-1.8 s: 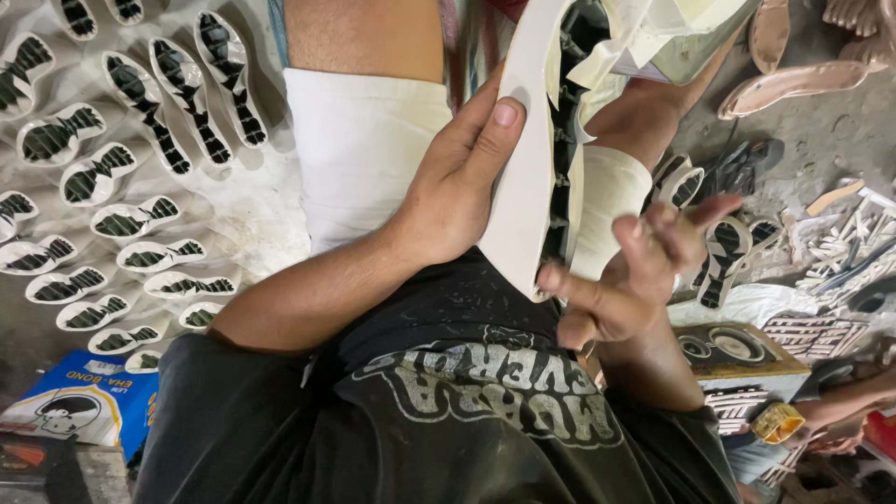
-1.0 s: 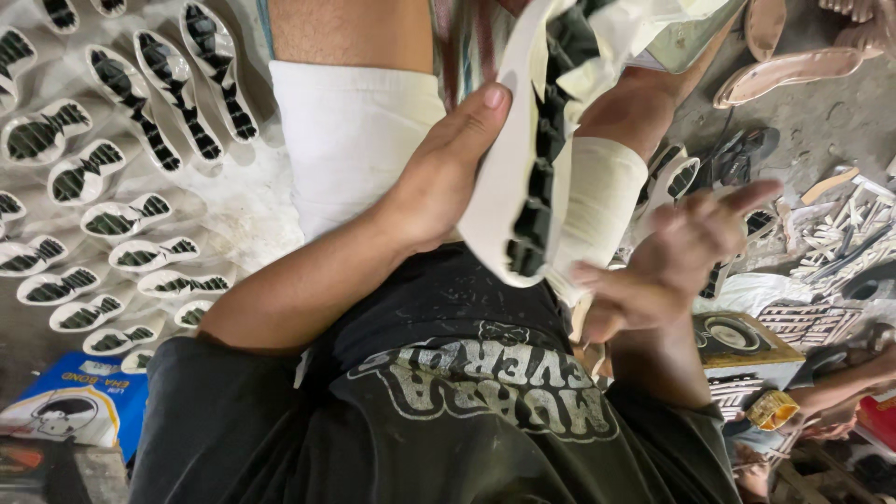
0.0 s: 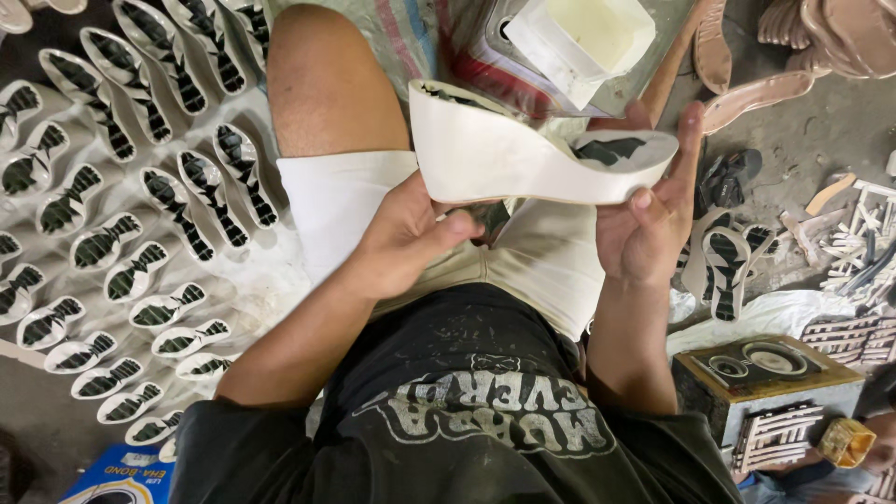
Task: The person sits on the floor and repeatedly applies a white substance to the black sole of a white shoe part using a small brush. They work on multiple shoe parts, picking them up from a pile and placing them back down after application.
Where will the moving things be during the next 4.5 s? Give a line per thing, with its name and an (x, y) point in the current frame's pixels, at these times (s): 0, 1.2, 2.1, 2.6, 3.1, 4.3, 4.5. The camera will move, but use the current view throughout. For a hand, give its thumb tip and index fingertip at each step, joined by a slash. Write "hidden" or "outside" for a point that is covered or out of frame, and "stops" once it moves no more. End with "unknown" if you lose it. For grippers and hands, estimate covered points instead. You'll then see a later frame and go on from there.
white wedge sole with black ribbed underside: (532, 151) (465, 198) (490, 219) (494, 220) (499, 233) (450, 207) (465, 248)
left hand: (438, 191)/(482, 167) (390, 160)/(397, 94) (448, 217)/(440, 143) (444, 212)/(444, 138) (446, 210)/(446, 133) (425, 166)/(465, 153) (445, 195)/(467, 143)
right hand: (640, 198)/(694, 110) (640, 75)/(634, 84) (563, 301)/(526, 206) (539, 304)/(510, 215) (530, 311)/(500, 226) (640, 85)/(636, 97) (692, 184)/(635, 123)

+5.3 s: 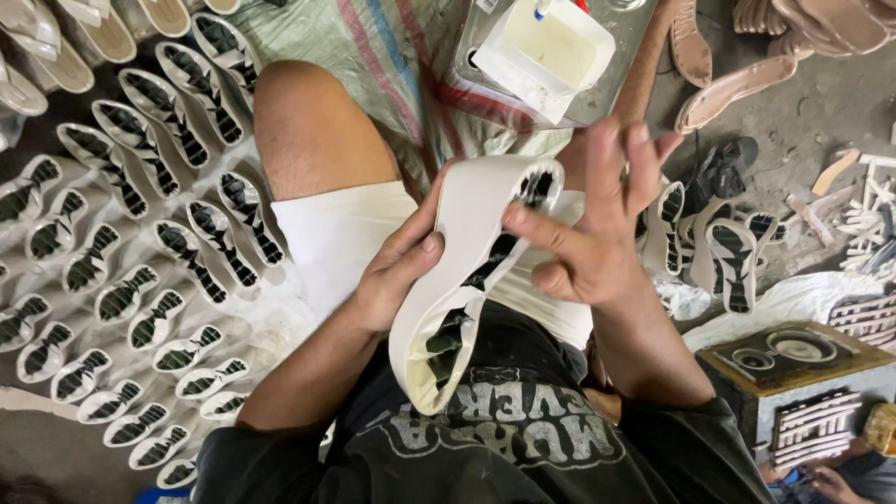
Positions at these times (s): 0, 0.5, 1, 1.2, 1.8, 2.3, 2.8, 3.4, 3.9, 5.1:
white wedge sole with black ribbed underside: (469, 273) (472, 254) (468, 250) (443, 206) (445, 201) (475, 210) (474, 202) (474, 195) (470, 199) (459, 172)
left hand: (438, 237)/(455, 172) (435, 226)/(438, 159) (430, 225)/(423, 160) (401, 195)/(418, 160) (399, 207)/(430, 163) (429, 227)/(440, 167) (428, 228)/(432, 163) (429, 225)/(426, 159) (430, 224)/(424, 159) (392, 197)/(429, 150)
right hand: (543, 286)/(503, 201) (526, 314)/(483, 231) (512, 286)/(497, 180) (539, 257)/(495, 219) (597, 110)/(606, 106) (522, 292)/(477, 214) (519, 320)/(462, 248) (524, 356)/(459, 281) (528, 383)/(459, 297) (582, 206)/(528, 188)

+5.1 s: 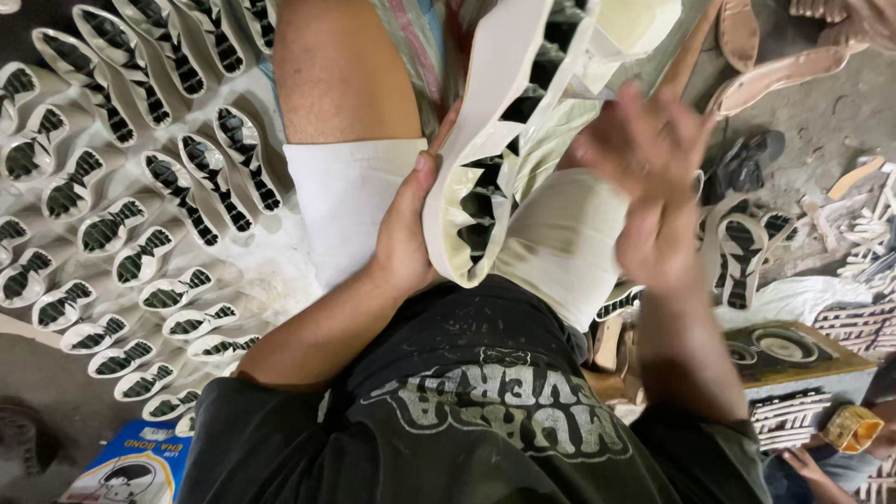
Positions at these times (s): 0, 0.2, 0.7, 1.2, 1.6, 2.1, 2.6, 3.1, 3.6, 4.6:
white wedge sole with black ribbed underside: (501, 133) (520, 132) (547, 141) (539, 153) (545, 162) (565, 168) (491, 148) (502, 145) (521, 208) (253, 145)
left hand: (426, 152)/(468, 104) (446, 162)/(480, 104) (465, 179)/(501, 119) (464, 170)/(509, 127) (469, 166)/(529, 147) (457, 161)/(525, 180) (422, 184)/(458, 106) (421, 156)/(513, 168) (474, 186)/(565, 220) (250, 198)/(268, 181)
right hand: (635, 187)/(570, 161) (568, 330)/(492, 232) (538, 340)/(488, 238) (548, 375)/(481, 287) (551, 374)/(484, 290) (645, 359)/(547, 280) (520, 351)/(482, 234) (714, 253)/(761, 152) (658, 222)/(788, 55) (560, 189)/(693, 128)

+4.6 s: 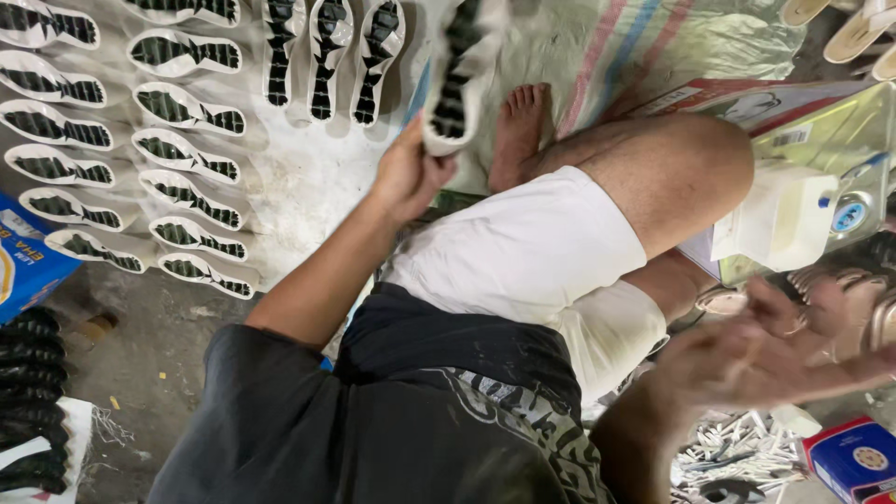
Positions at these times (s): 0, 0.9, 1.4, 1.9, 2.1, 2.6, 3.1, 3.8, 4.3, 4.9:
white wedge sole with black ribbed underside: (459, 70) (438, 56) hidden hidden hidden hidden hidden hidden hidden hidden
white wedge sole with black ribbed underside: (616, 387) (616, 387) (616, 387) (616, 387) (616, 387) (616, 387) (596, 382) (772, 478) (783, 367) (773, 359)
left hand: (425, 112)/(449, 109) (419, 105)/(437, 107) (410, 58)/(437, 60) (473, 33)/(477, 26) (537, 49)/(524, 19) (588, 75)/(586, 10) (634, 151)/(668, 78) (766, 382)/(722, 430) (708, 313)/(700, 381) (703, 227)/(705, 273)
right hand: (765, 317)/outside (780, 358)/(854, 397) (744, 384)/(801, 417) (700, 410)/(729, 450) (660, 393)/(679, 427) (582, 350)/(590, 388) (567, 357)/(572, 395) outside (822, 381)/(839, 392) (765, 372)/(828, 351)

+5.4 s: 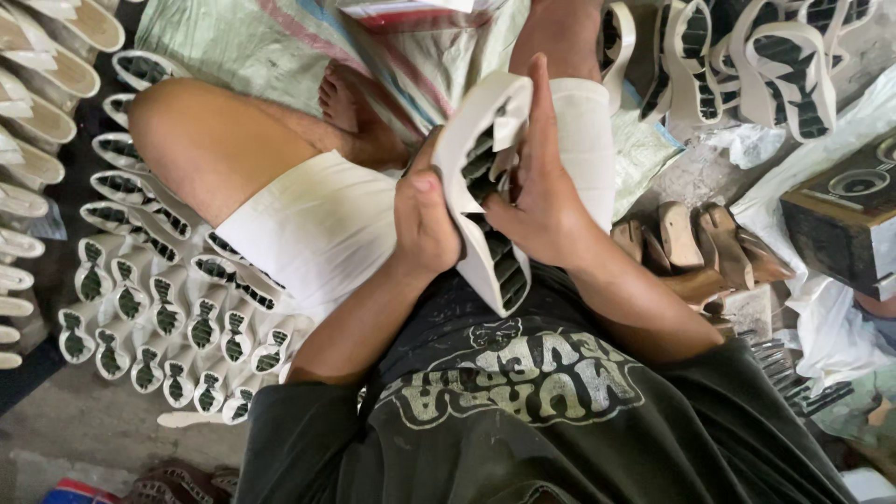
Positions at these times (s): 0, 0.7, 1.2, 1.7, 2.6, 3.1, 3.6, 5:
white wedge sole with black ribbed underside: (486, 193) (433, 223) (450, 236) (453, 256) (458, 249) (441, 229) (424, 201) (448, 216)
left hand: (420, 176)/(464, 127) (356, 183)/(437, 160) (366, 213)/(410, 149) (381, 237)/(411, 147) (390, 238)/(412, 149) (354, 198)/(406, 155) (359, 197)/(390, 146) (391, 227)/(403, 152)
right hand: (491, 191)/(559, 47) outside (524, 80)/(453, 36) (513, 215)/(441, 149) (508, 255)/(445, 179) outside outside (532, 295)/(451, 243)

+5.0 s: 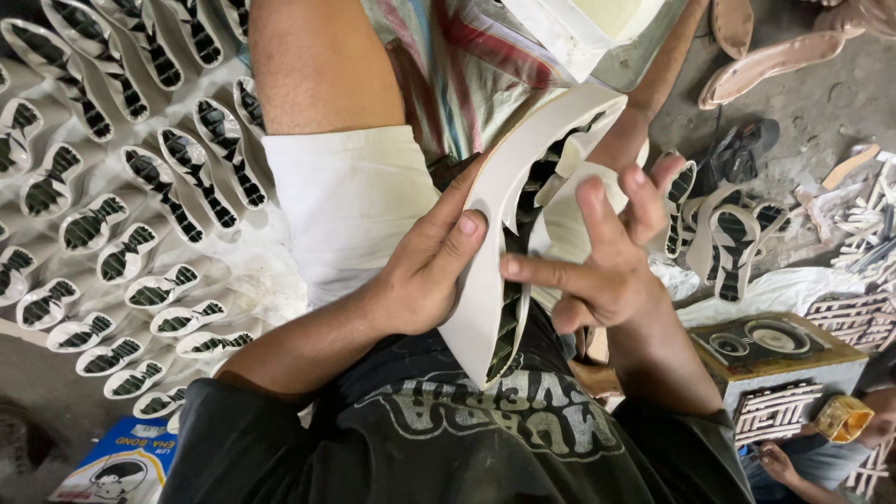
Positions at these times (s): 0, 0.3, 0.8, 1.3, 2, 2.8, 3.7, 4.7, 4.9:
white wedge sole with black ribbed underside: (515, 231) (519, 227) (457, 149) (460, 130) (489, 151) (478, 151) (458, 127) (495, 142) (494, 149)
left hand: (477, 215)/(500, 152) (477, 216)/(499, 152) (407, 159)/(456, 144) (435, 188)/(413, 107) (467, 212)/(443, 124) (457, 192)/(432, 113) (399, 154)/(433, 105) (458, 175)/(451, 103) (459, 177)/(455, 109)
right hand: (563, 336)/(498, 255) (564, 335)/(496, 244) (642, 9)/(627, 19) (608, 255)/(529, 183) (590, 287)/(507, 202) (579, 351)/(503, 283) outside (551, 328)/(496, 243) (546, 340)/(496, 247)

